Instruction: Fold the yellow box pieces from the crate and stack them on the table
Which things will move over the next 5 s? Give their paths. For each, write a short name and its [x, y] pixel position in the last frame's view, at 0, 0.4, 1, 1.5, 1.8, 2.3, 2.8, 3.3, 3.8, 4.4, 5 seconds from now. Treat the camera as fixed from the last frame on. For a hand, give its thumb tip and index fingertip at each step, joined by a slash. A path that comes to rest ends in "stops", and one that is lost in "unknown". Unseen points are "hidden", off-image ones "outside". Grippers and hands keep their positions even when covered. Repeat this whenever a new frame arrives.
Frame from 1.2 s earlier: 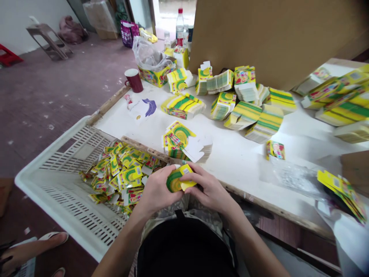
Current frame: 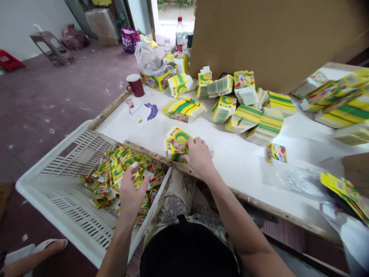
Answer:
yellow-green carton: [183, 142] [182, 144] [186, 139] [156, 179] [160, 173] [170, 167] [178, 198] [183, 182] [188, 187] [185, 180] [180, 182]
left hand: [148, 174]/[135, 164] [168, 178]/[164, 170] [181, 182]/[176, 169] [144, 178]/[163, 170] [141, 177]/[170, 166] [166, 172]/[167, 169] [137, 179]/[157, 154] [191, 191]/[179, 170] [187, 196]/[184, 177] [185, 190]/[180, 170] [180, 194]/[179, 173]
right hand: [183, 155]/[186, 146] [195, 154]/[195, 146] [194, 159]/[196, 153] [168, 201]/[174, 193] [166, 198]/[173, 177] [180, 181]/[183, 185] [190, 197]/[191, 202] [192, 181]/[195, 156] [184, 180]/[175, 167] [190, 178]/[185, 158] [182, 190]/[173, 178]

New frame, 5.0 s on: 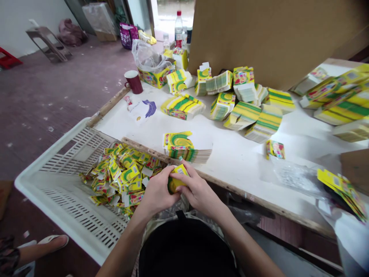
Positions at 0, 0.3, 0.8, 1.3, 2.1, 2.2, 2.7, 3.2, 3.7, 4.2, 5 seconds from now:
yellow-green carton: [178, 178] [179, 178] [180, 180] [180, 179] [180, 179] [180, 179] [181, 179] [183, 177] [179, 180] [177, 180] [135, 170]
left hand: [178, 190]/[178, 170] [181, 190]/[180, 170] [184, 195]/[184, 175] [181, 193]/[182, 173] [181, 191]/[183, 175] [181, 191]/[183, 175] [185, 190]/[181, 169] [185, 188]/[177, 166] [183, 192]/[180, 168] [180, 189]/[172, 164] [148, 172]/[129, 162]
right hand: [180, 186]/[171, 175] [180, 183]/[175, 167] [177, 187]/[175, 176] [178, 187]/[174, 180] [178, 188]/[173, 179] [178, 188]/[172, 175] [187, 180]/[183, 160] [196, 167]/[188, 166] [182, 185]/[178, 161] [187, 185]/[179, 180] [190, 145]/[192, 141]

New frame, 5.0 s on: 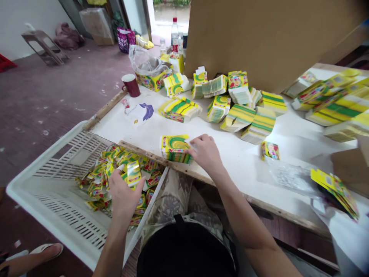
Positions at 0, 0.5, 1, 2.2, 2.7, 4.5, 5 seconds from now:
yellow-green carton: [178, 143] [155, 170] [165, 169] [173, 180] [182, 183] hidden hidden
yellow-green carton: hidden [177, 142] [177, 142] [177, 142] [177, 142] [179, 140] [150, 174]
left hand: [146, 176]/[127, 166] [158, 172]/[166, 162] [160, 168]/[161, 166] [177, 197]/[169, 167] [184, 193]/[177, 175] [173, 184]/[167, 169] [129, 171]/[154, 168]
right hand: [188, 148]/[190, 144] [171, 179]/[179, 174] [176, 175]/[178, 175] [181, 183]/[177, 181] [177, 179]/[172, 166] [186, 146]/[189, 141] [157, 197]/[166, 187]

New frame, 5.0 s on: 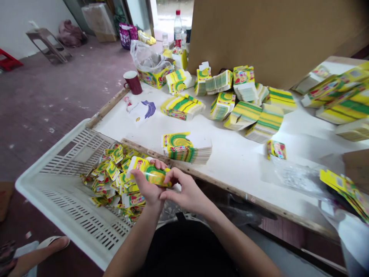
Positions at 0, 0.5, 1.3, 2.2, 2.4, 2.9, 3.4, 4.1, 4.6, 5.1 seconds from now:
yellow-green carton: [150, 173] [164, 170] [164, 167] [162, 186] [172, 176] [180, 182] [180, 183] [177, 182] [176, 182] [179, 177]
left hand: [129, 169]/[155, 166] [157, 167]/[159, 168] [155, 173]/[164, 172] [164, 188]/[151, 156] [182, 196]/[175, 173] [183, 193]/[176, 171] [184, 192]/[174, 171] [178, 189]/[171, 171] [180, 192]/[171, 167] [181, 187]/[171, 167]
right hand: [158, 196]/[167, 186] [171, 178]/[175, 177] [173, 174]/[178, 175] [176, 187]/[170, 187] [178, 186]/[168, 178] [179, 175]/[171, 164] [181, 171]/[175, 161] [180, 182]/[171, 167] [180, 190]/[174, 186] [182, 178]/[180, 160]

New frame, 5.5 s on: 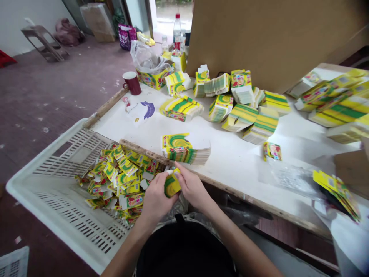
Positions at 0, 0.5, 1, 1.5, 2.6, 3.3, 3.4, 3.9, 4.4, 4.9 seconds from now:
yellow-green carton: [176, 142] [177, 141] [179, 141] [150, 170] [177, 183] [176, 180] [172, 181] [172, 180] [119, 180] [119, 180]
yellow-green carton: hidden hidden hidden [177, 143] [177, 143] [177, 143] [177, 143] [177, 143] [180, 143] [148, 174]
left hand: [173, 188]/[168, 173] [165, 181]/[160, 170] [174, 182]/[172, 173] [137, 166]/[155, 166] [184, 194]/[170, 171] [177, 190]/[172, 172] [176, 190]/[170, 174] [172, 188]/[166, 171] [158, 181]/[154, 173] [140, 168]/[157, 166]
right hand: [177, 173]/[174, 161] [185, 145]/[187, 141] [187, 146]/[190, 143] [157, 194]/[167, 183] [181, 179]/[177, 165] [180, 180]/[172, 163] [176, 186]/[171, 167] [174, 188]/[173, 165] [187, 148]/[189, 145] [161, 194]/[169, 190]

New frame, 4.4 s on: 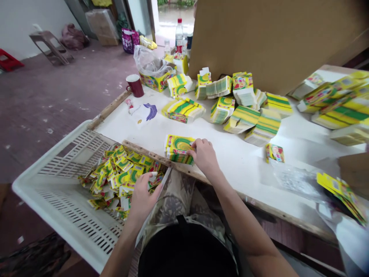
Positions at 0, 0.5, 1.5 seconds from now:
yellow-green carton: [182, 145] [151, 175] [172, 185]
left hand: [160, 183]/[156, 175] [143, 169]/[160, 167] [181, 196]/[174, 176]
right hand: [189, 150]/[191, 147] [164, 195]/[171, 192] [178, 190]/[183, 160]

